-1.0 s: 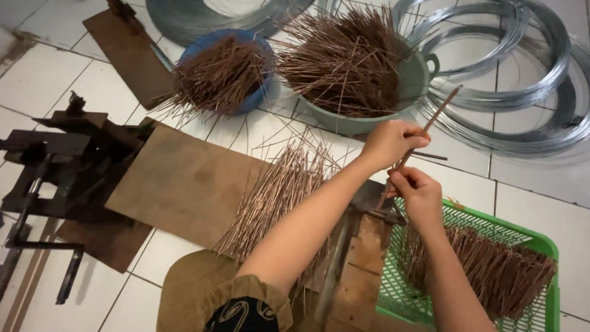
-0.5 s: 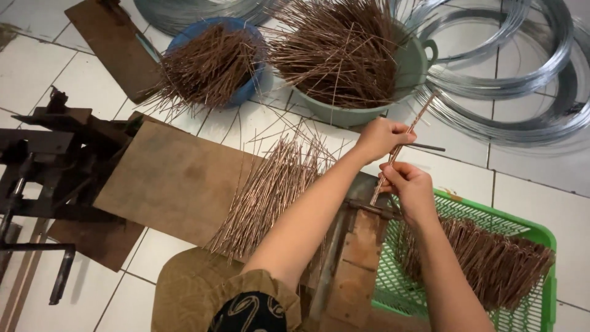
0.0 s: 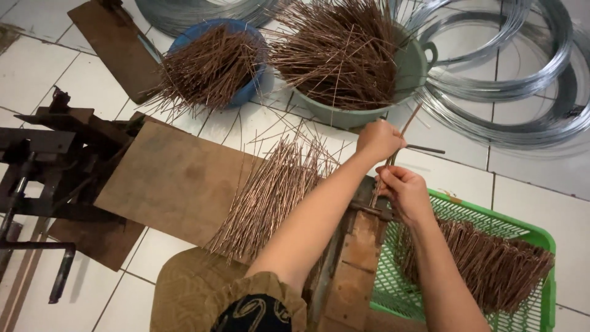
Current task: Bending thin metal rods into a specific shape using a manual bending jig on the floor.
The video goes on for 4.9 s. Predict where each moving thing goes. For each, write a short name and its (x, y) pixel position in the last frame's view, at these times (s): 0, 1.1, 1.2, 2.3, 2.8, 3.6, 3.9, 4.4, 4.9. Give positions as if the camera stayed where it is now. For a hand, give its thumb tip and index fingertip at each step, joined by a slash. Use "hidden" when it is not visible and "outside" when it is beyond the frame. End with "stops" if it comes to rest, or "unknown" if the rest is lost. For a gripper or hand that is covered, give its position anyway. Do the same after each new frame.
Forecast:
small bunch of thin copper rods: (394, 155) (379, 173) (377, 188) (374, 200) (378, 198) (374, 190) (370, 231) (369, 254) (366, 254)
bent metal lever of the bending jig: (406, 148) (406, 148) (406, 148) (406, 148) (406, 148) (410, 138) (435, 171) (413, 288) (422, 310)
left hand: (406, 144)/(403, 142) (392, 159)/(389, 155) (388, 167)/(385, 163) (386, 191)/(380, 191) (377, 227)/(341, 187) (369, 221)/(334, 185) (370, 215)/(339, 185) (383, 226)/(340, 188) (381, 225)/(335, 186)
right hand: (383, 170)/(381, 169) (395, 162)/(386, 170) (393, 160)/(386, 168) (378, 167)/(377, 164) (381, 168)/(381, 164) (408, 113)/(440, 96) (484, 146)/(532, 163) outside outside/(445, 302)

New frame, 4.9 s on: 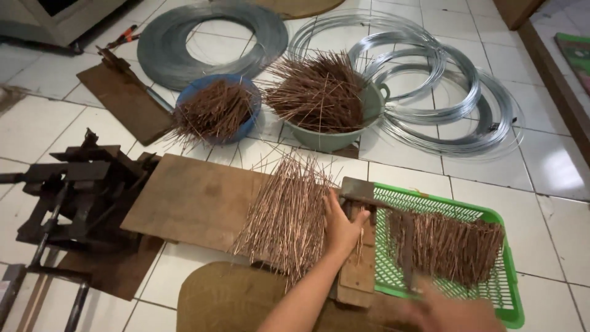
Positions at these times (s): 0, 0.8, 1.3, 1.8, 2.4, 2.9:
small bunch of thin copper rods: (360, 238) (357, 225) (363, 226) (369, 232) (372, 222) (355, 194)
bent metal lever of the bending jig: (407, 256) (368, 167) (375, 164) stops
left hand: (368, 211)/(328, 188) (364, 211)/(351, 185) (371, 214)/(365, 195) (373, 211)/(359, 191) (354, 209)/(341, 189) (353, 209)/(341, 191)
right hand: (411, 282)/(423, 257) (371, 166)/(376, 157) (354, 252)/(364, 245) (376, 253)/(369, 255) (384, 248)/(378, 249) (363, 212)/(358, 220)

